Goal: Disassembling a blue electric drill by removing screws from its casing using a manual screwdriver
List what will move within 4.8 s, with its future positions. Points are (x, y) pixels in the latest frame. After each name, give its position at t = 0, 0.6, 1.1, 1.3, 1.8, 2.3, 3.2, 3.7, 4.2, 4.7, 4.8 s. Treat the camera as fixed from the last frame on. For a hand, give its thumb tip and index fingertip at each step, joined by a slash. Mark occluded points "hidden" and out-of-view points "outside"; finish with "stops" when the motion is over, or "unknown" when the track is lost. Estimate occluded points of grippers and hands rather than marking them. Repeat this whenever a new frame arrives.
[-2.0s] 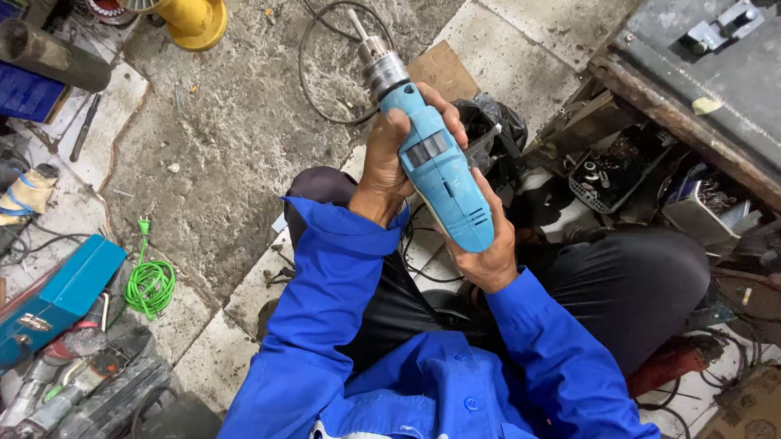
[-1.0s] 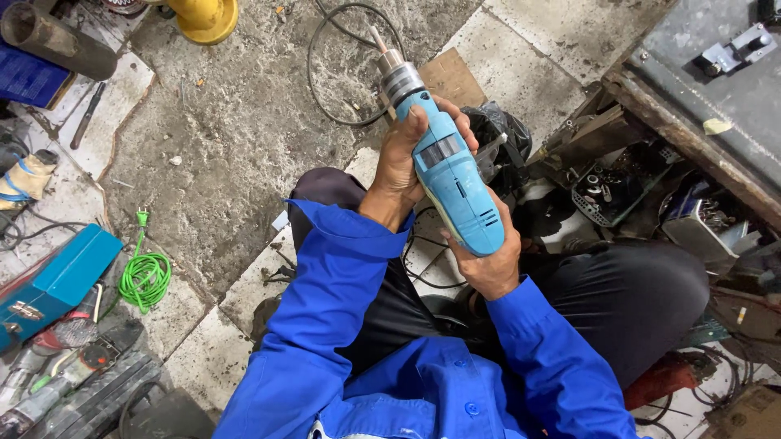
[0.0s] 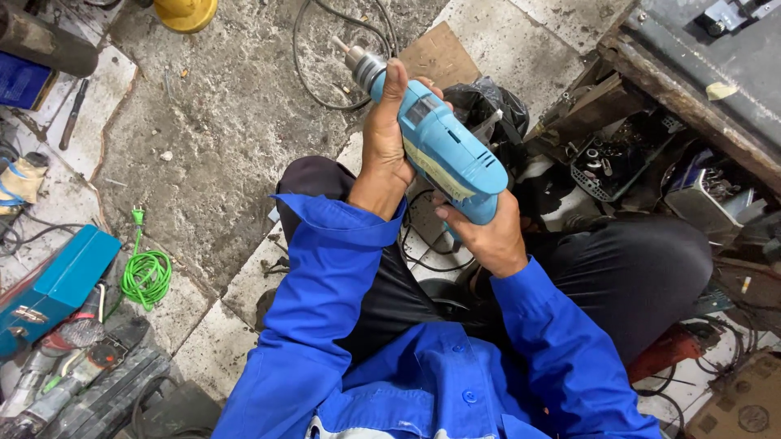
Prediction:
blue electric drill: (439, 140) (480, 118) (472, 116) (469, 116) (473, 123) stops
left hand: (396, 64)/(428, 90) (472, 113)/(450, 65) (468, 109)/(443, 70) (466, 108)/(441, 69) (478, 119)/(438, 68) (481, 123)/(442, 66) (469, 122)/(445, 70) (470, 123)/(438, 60) (469, 122)/(444, 73) stops
right hand: (436, 210)/(444, 187) (474, 196)/(475, 154) (470, 189)/(480, 142) (472, 183)/(488, 146) (467, 194)/(475, 156) (465, 196)/(472, 154) (462, 195)/(472, 150) (471, 183)/(484, 153) (468, 196)/(465, 168) stops

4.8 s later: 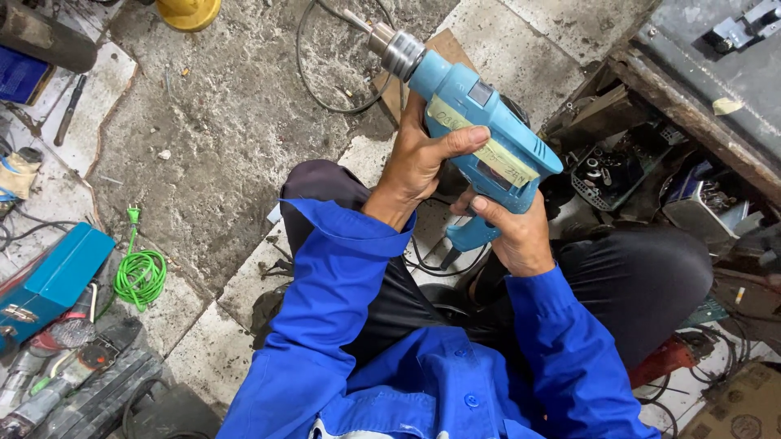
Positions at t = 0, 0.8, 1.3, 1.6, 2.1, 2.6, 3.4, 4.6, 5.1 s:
blue electric drill: (480, 132) (477, 132) (509, 142) (537, 157) (565, 179) (606, 194) (716, 216) outside outside
left hand: (481, 133)/(457, 83) (477, 132)/(455, 80) (500, 141)/(476, 84) (536, 160)/(512, 91) (576, 195)/(542, 108) (625, 217)/(581, 104) (753, 240)/(733, 136) outside outside
right hand: (475, 202)/(474, 173) (469, 210)/(471, 171) (497, 242)/(497, 181) (526, 267)/(525, 182) (542, 275)/(565, 211) (576, 307)/(574, 224) (660, 299)/(698, 243) (706, 297)/(707, 281) (779, 271)/outside

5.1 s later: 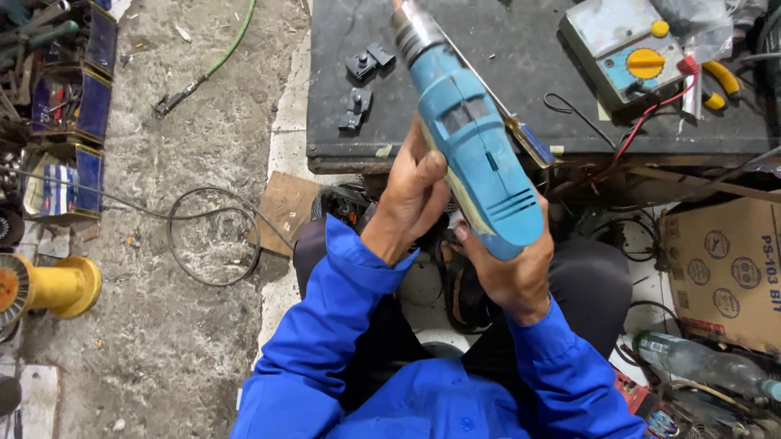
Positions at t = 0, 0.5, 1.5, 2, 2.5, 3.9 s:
blue electric drill: (472, 144) (434, 101) (427, 85) (430, 85) (428, 90) (416, 97)
long screwdriver with blue handle: (495, 101) (495, 101) (497, 104) (549, 99) (643, 232) (475, 212)
left hand: (443, 159)/(441, 93) (374, 80)/(424, 93) (440, 93)/(436, 68) (438, 95)/(434, 71) (435, 104)/(432, 68) (426, 101)/(424, 72)
right hand: (462, 227)/(516, 185) (475, 168)/(462, 123) (513, 135)/(524, 111) (571, 127)/(581, 111) (699, 276)/(702, 247) (441, 238)/(474, 206)

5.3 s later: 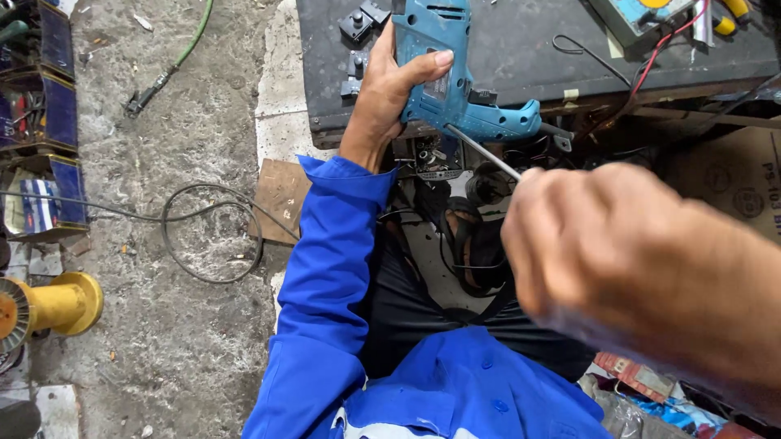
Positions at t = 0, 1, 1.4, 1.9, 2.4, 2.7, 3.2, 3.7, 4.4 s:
long screwdriver with blue handle: (512, 173) (504, 169) (509, 156) (502, 145) (499, 148) (505, 160) (508, 180) (509, 164) (516, 166)
right hand: (546, 200)/(569, 211) (546, 230)/(539, 163) (555, 176)/(565, 193) (565, 161)/(573, 170) (576, 157)/(568, 167) (531, 225)/(525, 157) (538, 235)/(537, 178) (531, 202)/(546, 172) (565, 185)/(546, 142)

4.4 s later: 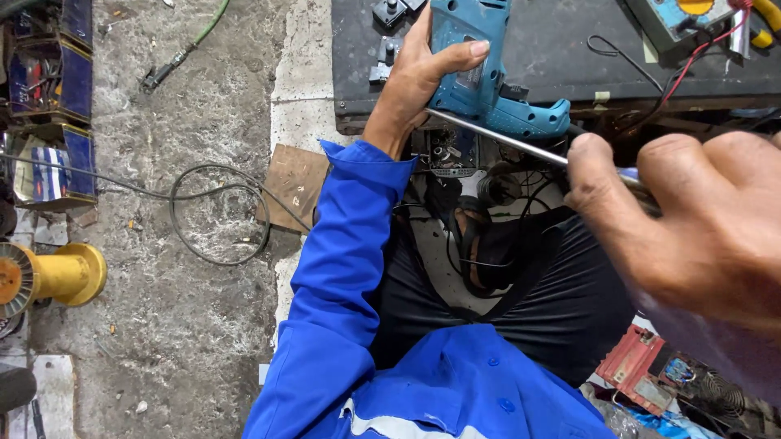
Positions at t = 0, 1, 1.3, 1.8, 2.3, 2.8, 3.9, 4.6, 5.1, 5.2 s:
blue electric drill: (469, 40) (468, 37) (467, 35) (466, 26) (465, 26) (469, 33) (364, 214) (375, 212) stops
long screwdriver with blue handle: (555, 159) (520, 135) (487, 147) (459, 113) (484, 135) (589, 109) (511, 221) (515, 228) (505, 223) (501, 222)
left hand: (481, 49)/outside (482, 45)/(475, 7) (481, 40)/(474, 6) (480, 39)/outside (481, 36)/outside (483, 51)/(462, 2) (334, 215)/(360, 176) (352, 215)/(371, 176) (367, 218)/(376, 179) (370, 219)/(378, 177)
right hand: (606, 179)/(589, 135) (548, 148)/(554, 146) (484, 217)/(497, 149) (506, 184)/(546, 184) (528, 171)/(560, 203) (647, 161)/(671, 108) (558, 243)/(549, 214) (555, 258)/(541, 227) (552, 273)/(525, 221) (545, 250)/(519, 219)

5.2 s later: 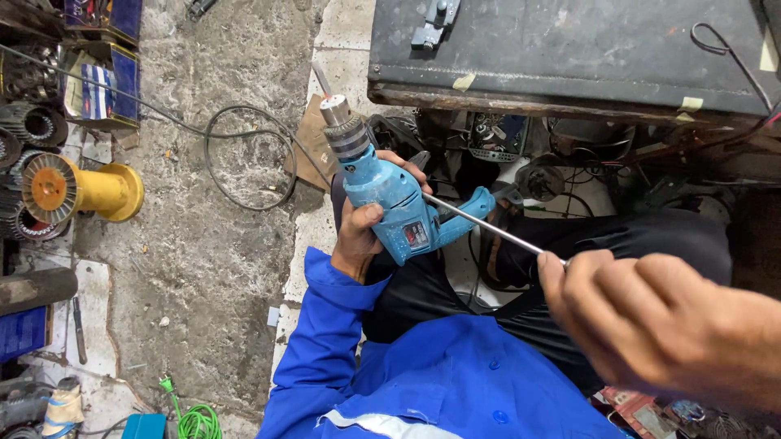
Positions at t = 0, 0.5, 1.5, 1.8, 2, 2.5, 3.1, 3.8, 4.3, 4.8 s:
blue electric drill: (394, 205) (388, 205) (383, 217) (384, 218) (387, 219) (380, 230) (380, 229) (398, 216) (396, 213) (390, 211)
long screwdriver with blue handle: (525, 245) (519, 232) (490, 256) (488, 265) (499, 256) (492, 284) (499, 284) (531, 257) (533, 234) (538, 234)
left hand: (381, 208)/(399, 161) (340, 200)/(396, 161) (343, 204)/(394, 177) (350, 206)/(393, 176) (355, 212)/(395, 180) (337, 222)/(381, 193) (337, 219)/(381, 191) (365, 213)/(399, 180) (364, 202)/(399, 175) (368, 200)/(401, 173)
right hand: (569, 288)/(546, 246) (592, 281)/(549, 239) (532, 292)/(511, 258) (512, 308)/(539, 272) (527, 298)/(533, 249) (543, 343)/(526, 303) (547, 332)/(532, 317) (570, 297)/(575, 268) (587, 271)/(579, 240) (582, 261)/(583, 233)

